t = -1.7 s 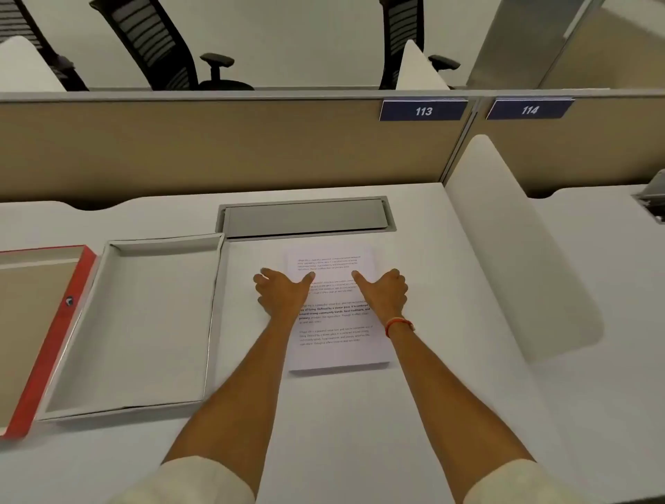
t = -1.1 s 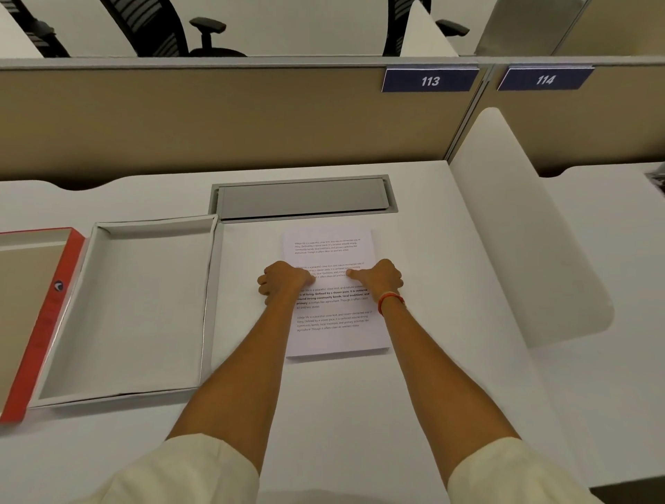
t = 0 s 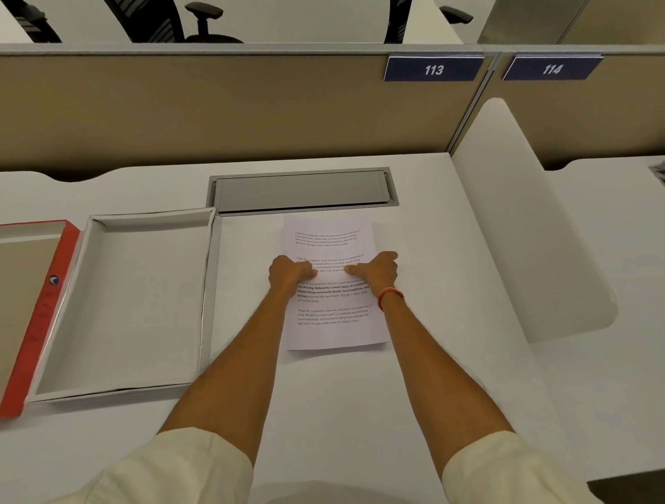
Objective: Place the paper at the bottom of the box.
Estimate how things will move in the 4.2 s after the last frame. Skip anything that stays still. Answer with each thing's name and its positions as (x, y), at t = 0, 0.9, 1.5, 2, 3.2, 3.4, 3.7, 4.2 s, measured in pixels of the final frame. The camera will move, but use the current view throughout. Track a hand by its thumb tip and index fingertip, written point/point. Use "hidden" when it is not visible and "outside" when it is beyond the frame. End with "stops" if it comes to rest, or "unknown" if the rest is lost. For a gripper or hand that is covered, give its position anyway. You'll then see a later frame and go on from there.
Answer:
stack of printed paper: (332, 279) (348, 219) (348, 243) (341, 227) (167, 270) (143, 280) (125, 288) (129, 297)
left hand: (315, 273)/(298, 269) (325, 217)/(302, 201) (325, 249)/(298, 228) (307, 224)/(293, 214) (126, 251)/(123, 245) (100, 261)/(99, 260) (85, 274)/(87, 271) (100, 286)/(99, 280)
right hand: (346, 267)/(374, 261) (375, 218)/(395, 210) (368, 241)/(393, 220) (371, 222)/(387, 212) (192, 247)/(204, 241) (169, 259)/(179, 252) (154, 272)/(162, 265) (149, 282)/(150, 278)

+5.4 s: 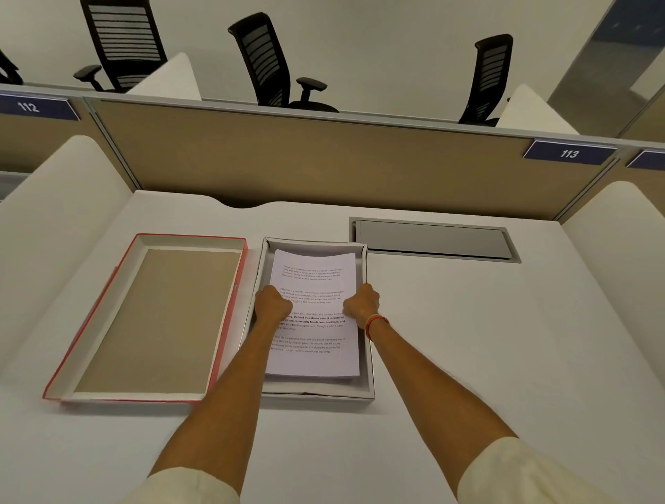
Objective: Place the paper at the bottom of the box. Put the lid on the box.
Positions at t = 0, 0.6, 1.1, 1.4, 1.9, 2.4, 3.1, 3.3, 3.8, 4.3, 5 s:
left hand: (286, 306)/(284, 304) (285, 304)/(276, 299) (287, 292)/(275, 295) (281, 270)/(270, 281) (277, 316)/(293, 319) (276, 338)/(292, 333) (275, 338)/(295, 331) (277, 337)/(292, 333) (278, 338)/(290, 334) (279, 338)/(292, 336) (277, 300)/(291, 312)
right hand: (346, 302)/(351, 300) (354, 302)/(355, 299) (355, 298)/(354, 297) (345, 263)/(346, 264) (315, 243)/(317, 242) (307, 239)/(315, 246) (301, 235)/(312, 250) (301, 234)/(311, 251) (301, 236)/(312, 248) (305, 237)/(316, 253) (313, 227)/(328, 247)

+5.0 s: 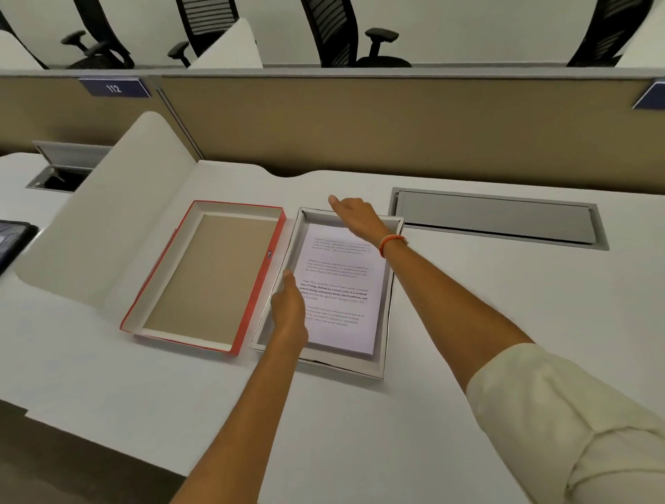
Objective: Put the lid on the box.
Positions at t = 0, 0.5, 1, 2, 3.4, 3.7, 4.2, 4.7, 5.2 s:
red and gold box lid: (212, 276) (212, 276) (222, 276) (206, 262) (277, 267) (289, 260) (321, 260) (335, 277) (337, 284)
left hand: (287, 271)/(304, 284) (205, 261)/(198, 249) (167, 272)/(148, 255) (141, 243)/(148, 233) (240, 232)/(245, 243) (243, 235)/(251, 262) (266, 237)/(275, 250) (277, 252)/(277, 265) (284, 262)/(280, 267)
right hand: (333, 198)/(348, 221) (302, 232)/(299, 239) (242, 273)/(252, 267) (242, 311)/(247, 294) (262, 203)/(294, 189) (286, 203)/(314, 191) (371, 218)/(375, 230) (385, 241)/(388, 264) (387, 256)/(394, 268)

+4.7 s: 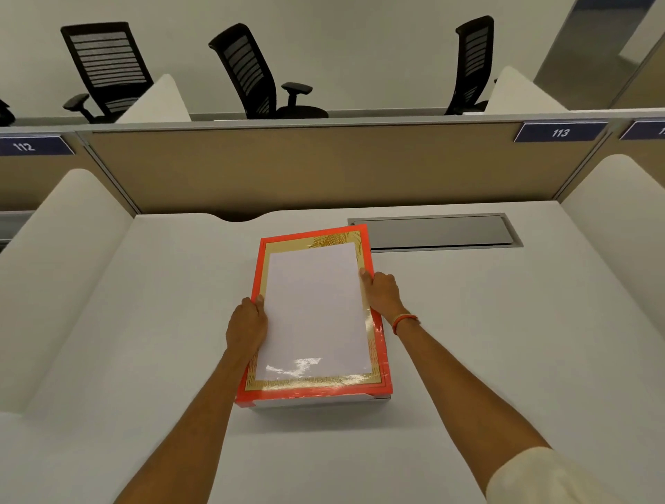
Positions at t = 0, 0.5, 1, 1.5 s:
left hand: (258, 296)/(257, 310) (265, 305)/(259, 312) (287, 306)/(276, 281) (297, 307)/(282, 284)
right hand: (362, 267)/(366, 288) (365, 281)/(370, 291) (349, 298)/(366, 272) (344, 309)/(365, 279)

